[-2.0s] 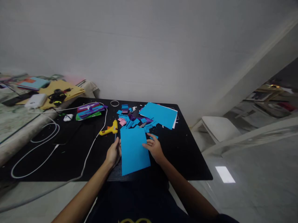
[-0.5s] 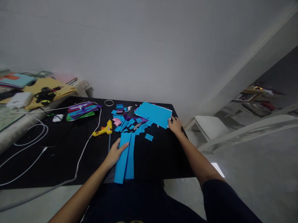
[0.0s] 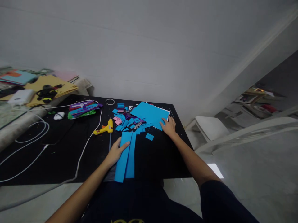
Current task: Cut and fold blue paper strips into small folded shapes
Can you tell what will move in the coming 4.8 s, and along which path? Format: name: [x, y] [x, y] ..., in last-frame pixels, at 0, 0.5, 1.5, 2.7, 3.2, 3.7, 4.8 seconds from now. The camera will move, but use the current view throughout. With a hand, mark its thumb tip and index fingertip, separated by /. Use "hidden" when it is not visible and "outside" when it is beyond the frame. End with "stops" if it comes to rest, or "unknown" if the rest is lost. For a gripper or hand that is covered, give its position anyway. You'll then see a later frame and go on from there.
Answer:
blue paper piece: [126, 156] [126, 156] [125, 156] [125, 158] [132, 158] [132, 158] [134, 158]
left hand: [130, 141]/[130, 137] [130, 141]/[130, 137] [130, 141]/[130, 137] [129, 142]/[129, 139] [136, 144]/[139, 140] [132, 142]/[136, 141] [139, 147]/[140, 145]
right hand: [160, 122]/[162, 118] [170, 117]/[175, 113] [164, 117]/[173, 112] [167, 115]/[173, 112] stops

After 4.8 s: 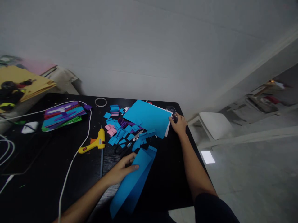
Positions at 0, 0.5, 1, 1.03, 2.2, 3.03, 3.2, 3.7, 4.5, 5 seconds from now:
blue paper piece: [133, 181] [133, 181] [133, 181] [133, 181] [133, 181] [133, 181] [133, 181] [133, 182] [127, 180] [123, 176]
left hand: [139, 166]/[140, 160] [138, 166]/[139, 159] [139, 167]/[140, 160] [139, 167]/[140, 160] [139, 167]/[140, 161] [139, 167]/[140, 163] [139, 167]/[140, 164] [140, 167]/[141, 165] [134, 162]/[137, 154] [129, 152]/[131, 151]
right hand: [170, 117]/[175, 113] [171, 118]/[175, 113] [172, 118]/[174, 113] [171, 118]/[173, 113] [172, 119]/[176, 112] [172, 119]/[176, 112] [172, 118]/[175, 113] [171, 118]/[176, 112] [137, 149]/[135, 146] [131, 153]/[134, 143]

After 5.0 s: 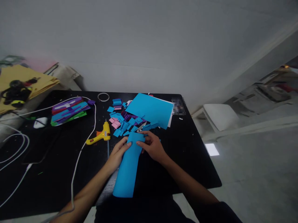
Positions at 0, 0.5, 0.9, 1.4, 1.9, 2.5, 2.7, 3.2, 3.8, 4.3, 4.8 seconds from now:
blue paper piece: [129, 164] [128, 162] [126, 168] [125, 169] [125, 170] [123, 171] [123, 171] [118, 170] [116, 172] [114, 173] [113, 175]
left hand: [133, 142]/[135, 142] [136, 147]/[132, 143] [134, 143]/[131, 142] [134, 143]/[131, 144] [136, 144]/[131, 142] [136, 145]/[131, 145] [136, 144]/[131, 145] [135, 146]/[131, 148] [135, 148]/[131, 146] [135, 149]/[131, 143] [134, 151]/[131, 145]
right hand: [135, 143]/[138, 135] [136, 144]/[139, 141] [135, 147]/[136, 139] [136, 145]/[136, 140] [135, 147]/[136, 141] [135, 149]/[135, 142] [136, 148]/[135, 142] [135, 153]/[135, 146] [134, 154]/[134, 148] [134, 155]/[134, 149] [133, 157]/[133, 151]

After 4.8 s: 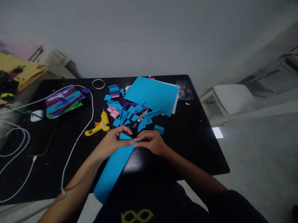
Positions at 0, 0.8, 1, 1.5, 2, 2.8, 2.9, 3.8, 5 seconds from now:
blue paper piece: [115, 166] [116, 166] [116, 166] [116, 165] [118, 164] [120, 163] [120, 163] [133, 137] [147, 152]
left hand: [135, 142]/[132, 135] [136, 142]/[133, 135] [135, 142]/[133, 135] [136, 140]/[133, 133] [128, 132]/[126, 136] [127, 132]/[126, 133] [127, 134]/[125, 134] [122, 141]/[119, 142] [138, 137]/[135, 137]
right hand: [134, 147]/[134, 141] [135, 147]/[134, 141] [135, 147]/[134, 141] [134, 144]/[137, 143] [136, 139]/[139, 141] [137, 137]/[139, 139] [137, 137]/[139, 139] [149, 122]/[151, 124] [137, 132]/[139, 129]

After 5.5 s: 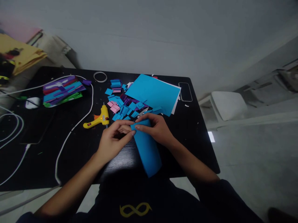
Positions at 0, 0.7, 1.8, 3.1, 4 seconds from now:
left hand: [135, 132]/[133, 124] [129, 133]/[129, 125] [129, 137]/[130, 130] [127, 133]/[128, 127] [125, 136]/[125, 141]
right hand: [136, 127]/[137, 123] [131, 129]/[132, 124] [130, 132]/[132, 127] [130, 131]/[132, 126] [136, 128]/[137, 125]

